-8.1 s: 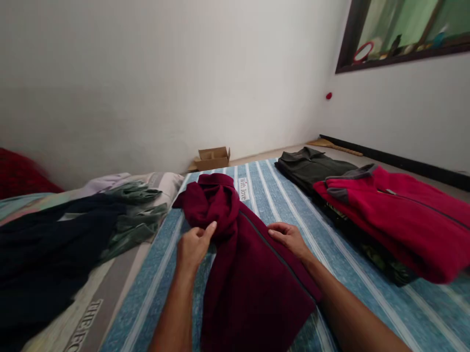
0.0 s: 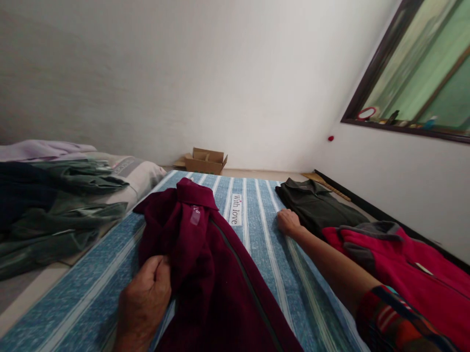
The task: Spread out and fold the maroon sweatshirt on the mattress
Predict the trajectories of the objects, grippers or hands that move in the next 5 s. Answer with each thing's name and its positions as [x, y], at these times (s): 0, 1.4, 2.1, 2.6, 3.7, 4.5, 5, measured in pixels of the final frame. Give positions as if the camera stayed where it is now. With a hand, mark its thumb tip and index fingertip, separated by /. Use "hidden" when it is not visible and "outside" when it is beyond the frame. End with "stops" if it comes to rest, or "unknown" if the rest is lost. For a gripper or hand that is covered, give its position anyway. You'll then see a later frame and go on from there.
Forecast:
maroon zip-up sweatshirt: [213, 274] [220, 313] [221, 313] [221, 313] [224, 321] [226, 328] [222, 325]
left hand: [165, 262]/[169, 264] [167, 259]/[174, 261] [167, 258]/[173, 260] [166, 259]/[173, 261] [165, 261]/[173, 263] [163, 271]/[172, 279] [162, 265]/[169, 277]
right hand: [282, 218]/[280, 220] [273, 273]/[265, 274] [272, 273]/[265, 273] [272, 273]/[265, 273] [272, 275]/[265, 274] [272, 284]/[266, 274] [271, 282]/[266, 274]

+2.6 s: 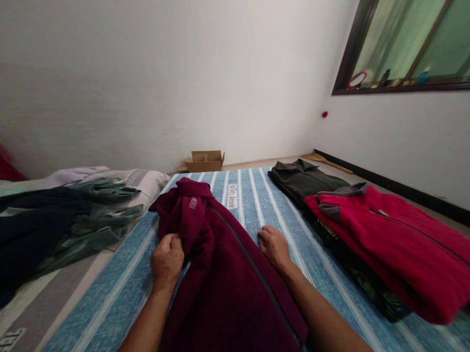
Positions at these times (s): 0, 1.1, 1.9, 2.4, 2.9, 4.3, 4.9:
maroon zip-up sweatshirt: [224, 269] [227, 273] [229, 276] [226, 274] [221, 269] [231, 245] [227, 227]
left hand: [176, 237]/[182, 239] [176, 239]/[183, 240] [176, 246]/[184, 251] [174, 241]/[181, 249] [167, 219]/[176, 214] [201, 242]/[194, 238] [169, 224]/[172, 219]
right hand: [262, 239]/[257, 240] [262, 240]/[257, 240] [262, 246]/[260, 242] [262, 245]/[259, 241] [261, 244]/[256, 243] [261, 218]/[259, 211] [268, 166]/[265, 161]

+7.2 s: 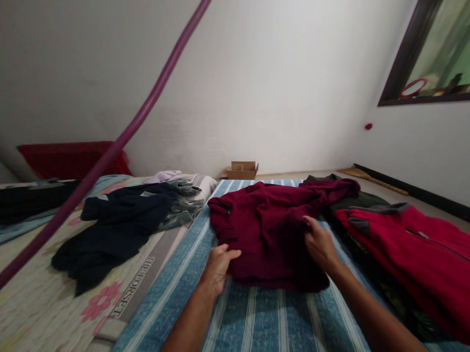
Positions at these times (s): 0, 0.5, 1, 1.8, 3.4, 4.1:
maroon zip-up sweatshirt: [273, 230] [278, 248] [279, 251] [278, 245] [274, 243] [275, 225]
left hand: [240, 253]/[238, 246] [224, 273]/[221, 271] [220, 279]/[214, 277] [211, 284]/[201, 259] [204, 286]/[205, 281] [233, 193]/[227, 193]
right hand: [306, 231]/[300, 217] [361, 311]/[366, 287] [377, 323]/[366, 293] [387, 324]/[368, 295] [304, 276]/[295, 275] [256, 236]/[254, 234]

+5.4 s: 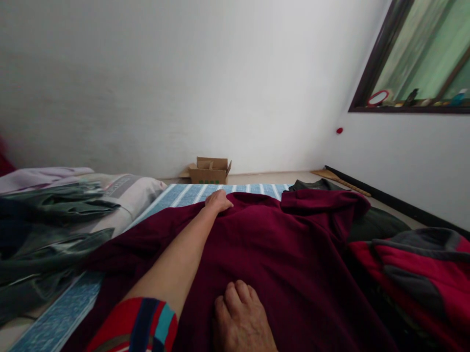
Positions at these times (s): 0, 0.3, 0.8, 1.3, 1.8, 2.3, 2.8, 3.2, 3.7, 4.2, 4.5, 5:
maroon zip-up sweatshirt: [257, 264] [252, 262] [246, 262] [251, 258] [248, 271] [248, 269] [250, 267] [249, 269] [244, 286] [222, 308] [222, 323] outside
left hand: [232, 206]/[225, 201] [227, 203]/[224, 205] [227, 195]/[228, 193] [225, 179]/[222, 179] [216, 207]/[206, 207] [200, 200]/[199, 194] [237, 219]/[233, 209] [252, 222]/[245, 209] [182, 231]/[179, 234] [138, 273]/[135, 281] [151, 284]/[139, 304] outside
right hand: [217, 318]/[216, 302] [217, 320]/[220, 313] [275, 204]/[267, 198] [282, 181]/[284, 180] [282, 203]/[280, 200] [282, 191]/[283, 190] [284, 191]/[283, 191] [285, 191]/[284, 192] [231, 238]/[232, 227] [206, 263]/[214, 242] [203, 263]/[215, 240] [156, 346]/[181, 288]

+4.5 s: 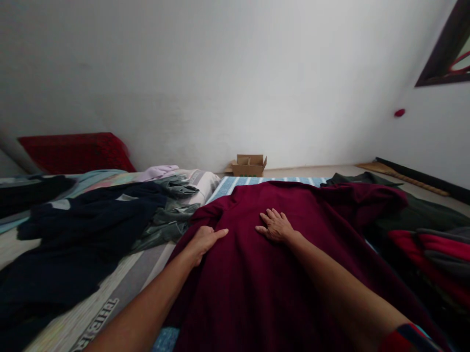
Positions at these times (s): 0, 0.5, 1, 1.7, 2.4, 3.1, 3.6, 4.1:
maroon zip-up sweatshirt: [275, 254] [292, 287] [317, 336] outside [314, 325] stops
left hand: [229, 232]/[223, 242] [222, 281]/[219, 283] [206, 338]/[212, 335] outside [255, 333]/[254, 302] outside outside outside/[232, 318]
right hand: [255, 227]/[261, 215] [238, 260]/[244, 238] [231, 290]/[242, 258] [240, 319]/[246, 289] [383, 348]/[369, 330] outside outside outside/[376, 339]

